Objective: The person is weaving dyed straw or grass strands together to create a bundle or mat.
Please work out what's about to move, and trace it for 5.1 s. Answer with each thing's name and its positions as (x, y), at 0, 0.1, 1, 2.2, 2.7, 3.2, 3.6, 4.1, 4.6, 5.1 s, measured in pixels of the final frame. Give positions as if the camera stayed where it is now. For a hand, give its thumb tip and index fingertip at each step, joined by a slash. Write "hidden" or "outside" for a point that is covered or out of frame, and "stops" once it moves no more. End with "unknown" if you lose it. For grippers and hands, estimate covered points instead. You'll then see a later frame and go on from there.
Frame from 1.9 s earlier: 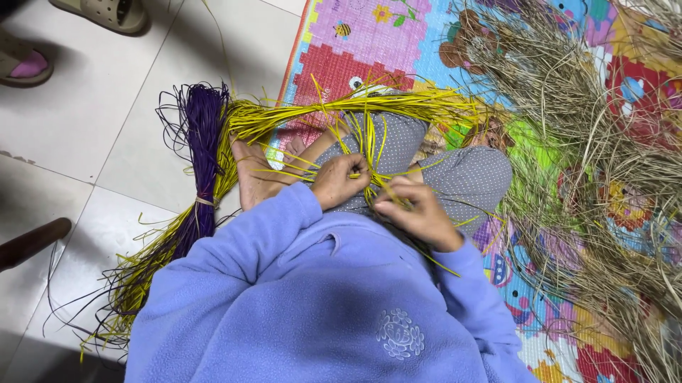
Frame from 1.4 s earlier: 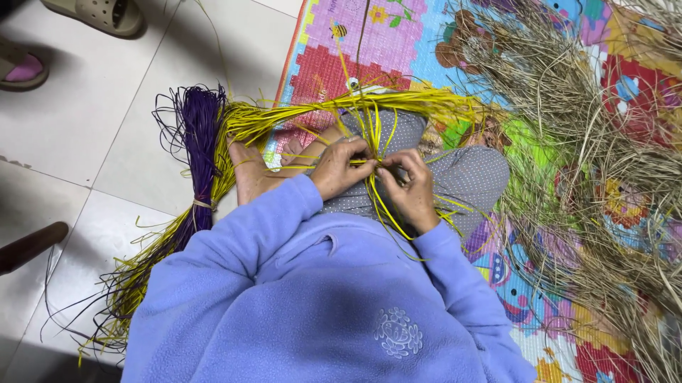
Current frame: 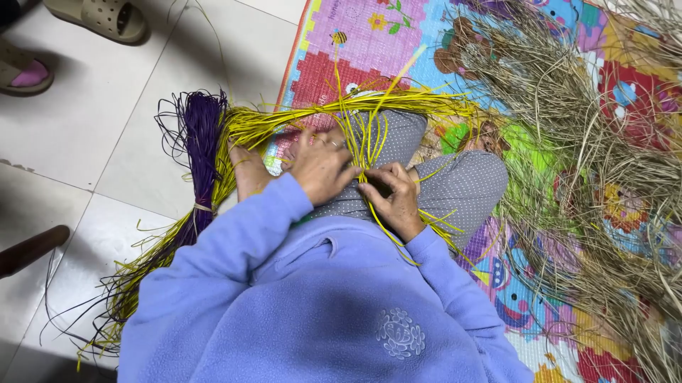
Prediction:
left hand: (358, 168)/(348, 162) (358, 174)/(356, 171) (361, 178)/(361, 177) (362, 176)/(361, 173) (365, 177)/(363, 173) (366, 180)/(366, 176) (362, 175)/(361, 171) (364, 179)/(362, 176) (366, 178)/(364, 177) (368, 176)/(370, 171)
right hand: (361, 186)/(365, 174) (357, 191)/(364, 175) (372, 180)/(371, 178) (379, 196)/(381, 197) (374, 187)/(376, 186) (377, 164)/(375, 164) (376, 190)/(380, 179) (368, 192)/(369, 189) (403, 171)/(396, 170) (375, 181)/(378, 175)

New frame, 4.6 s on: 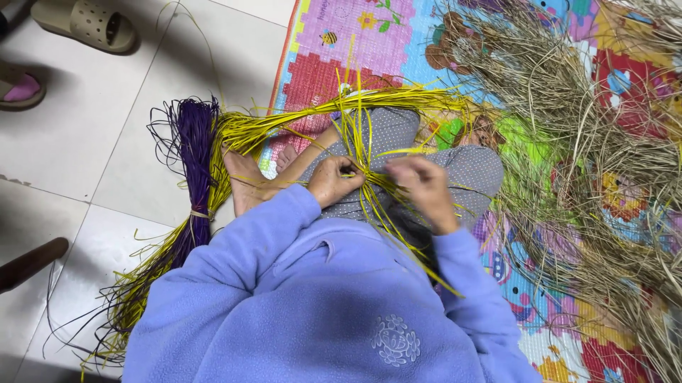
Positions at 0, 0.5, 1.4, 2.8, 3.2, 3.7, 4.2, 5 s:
yellow woven straw piece: (365, 172) (369, 170) (366, 171) (351, 176) (350, 177) (350, 176) (351, 174) (364, 169)
left hand: (361, 178)/(359, 177) (363, 176)/(365, 171) (362, 170)/(362, 169) (343, 174)/(343, 173) (344, 172)/(343, 170) (345, 174)/(343, 174) (346, 184)/(345, 183) (361, 168)/(357, 172)
right hand: (397, 170)/(390, 169) (370, 181)/(372, 174) (368, 182)/(370, 176) (361, 183)/(358, 177) (360, 184)/(357, 178) (357, 184)/(355, 177) (356, 179)/(357, 178) (368, 184)/(366, 183)

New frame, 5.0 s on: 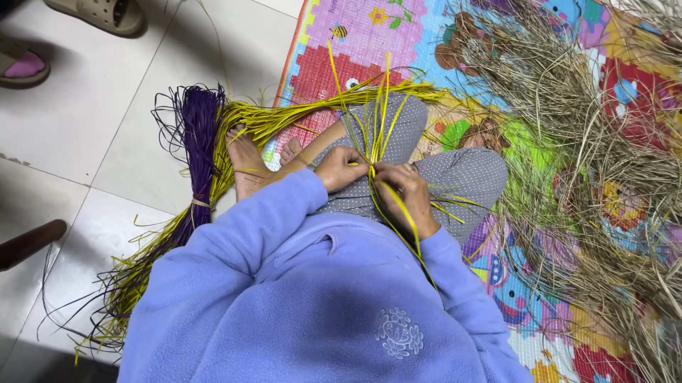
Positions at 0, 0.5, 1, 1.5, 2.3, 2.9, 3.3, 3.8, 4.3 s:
yellow woven straw piece: (372, 168) (370, 168) (376, 167) (377, 168) (373, 167) (373, 152) (385, 149) (362, 170) (383, 170)
left hand: (368, 168)/(364, 171) (365, 170)/(365, 169) (367, 170)/(367, 166) (369, 171)/(370, 167) (366, 168)/(365, 165) (364, 162)/(364, 158) (355, 211)/(358, 204) (313, 119)/(319, 115) (314, 126)/(304, 90)
right hand: (376, 184)/(374, 182) (370, 183)/(370, 182) (384, 182)/(386, 182) (377, 186)/(375, 186) (561, 203)/(506, 172) (402, 179)/(391, 163) (428, 163)/(419, 162) (401, 203)/(399, 189) (400, 219)/(415, 170)

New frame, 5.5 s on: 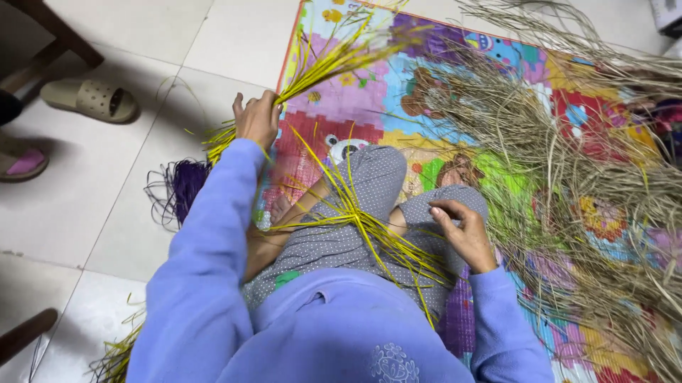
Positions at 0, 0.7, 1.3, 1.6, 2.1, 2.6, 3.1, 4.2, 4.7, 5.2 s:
long yellow straw bundle: (275, 102) (322, 147) (338, 156) (336, 156) (336, 163) (350, 174) (414, 193) (418, 188) stops
left hand: (279, 107)/(274, 103) (299, 151)/(299, 145) (301, 158)/(302, 151) (302, 157)/(303, 152) (316, 168)/(316, 168) (303, 179)/(309, 168) (391, 182)/(395, 135) (402, 180)/(390, 196) stops
right hand: (434, 212)/(429, 205) (441, 193)/(443, 178) (466, 183)/(470, 171) (477, 179)/(479, 175) (402, 189)/(387, 180) (447, 146)/(440, 147) (416, 164)/(404, 178) (472, 182)/(476, 175) (521, 173)/(513, 173) (506, 196)/(502, 193)

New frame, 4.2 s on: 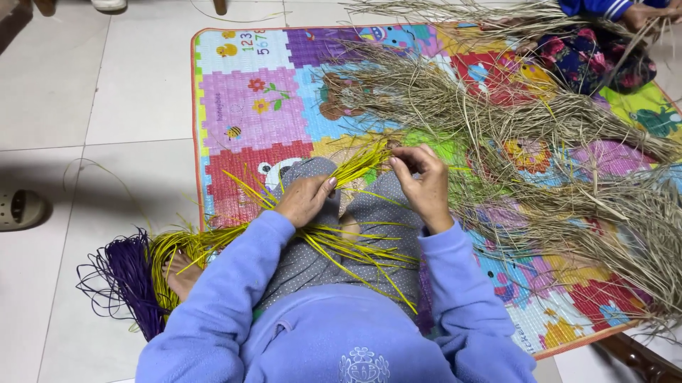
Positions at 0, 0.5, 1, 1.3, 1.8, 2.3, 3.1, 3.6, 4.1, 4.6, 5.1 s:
long yellow straw bundle: (329, 184) (327, 183) (332, 185) (334, 185) (336, 189) (336, 189) (332, 182) (292, 175) (242, 174) (232, 207) (232, 207)
single yellow straw strand: hidden hidden hidden hidden hidden hidden (399, 157) (449, 141) (484, 136) (501, 185) (436, 172)
left hand: (331, 178)/(328, 196) (328, 179)/(324, 197) (331, 182)/(326, 199) (333, 183)/(326, 201) (334, 187)/(325, 205) (336, 189)/(327, 206) (331, 183)/(324, 199) (313, 170)/(308, 176) (289, 150)/(283, 118) (384, 166)/(389, 161) (381, 172)/(367, 184)
right hand: (393, 161)/(395, 153) (431, 141)/(425, 143) (429, 165)/(425, 163) (416, 165)/(420, 153) (402, 171)/(403, 161) (407, 156)/(405, 164) (416, 150)/(415, 153) (497, 133)/(495, 136) (586, 145)/(587, 151) (560, 188)/(569, 195) (461, 197)/(468, 192)

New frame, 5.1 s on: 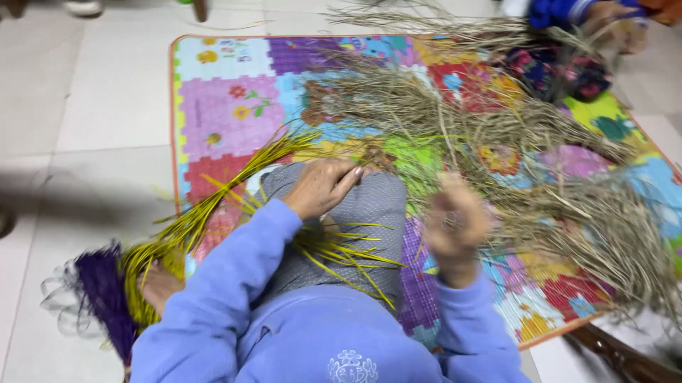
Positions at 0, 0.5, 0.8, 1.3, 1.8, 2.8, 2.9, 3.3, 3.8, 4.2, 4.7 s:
single yellow straw strand: (410, 170) (377, 215) (393, 213) (351, 222) (347, 232) (317, 220) (317, 218) (340, 221) (381, 231) (318, 207) (259, 225)
left hand: (358, 172)/(345, 184) (375, 208)/(374, 197) (385, 240)/(380, 236) (349, 212)/(362, 218) (313, 190)/(324, 191) (266, 189)/(276, 191) (266, 188)/(274, 188) (281, 201)/(290, 198) (327, 219)/(334, 218) (234, 205)/(249, 198) (112, 238)/(48, 237)
right hand: (434, 193)/(440, 187) (380, 218)/(379, 220) (398, 236)/(396, 249) (369, 274)/(369, 272) (371, 281)/(376, 285) (369, 256)/(369, 251) (368, 250)/(368, 245) (401, 234)/(395, 229) (442, 232)/(434, 228) (392, 203)/(383, 197) (281, 221)/(276, 219)

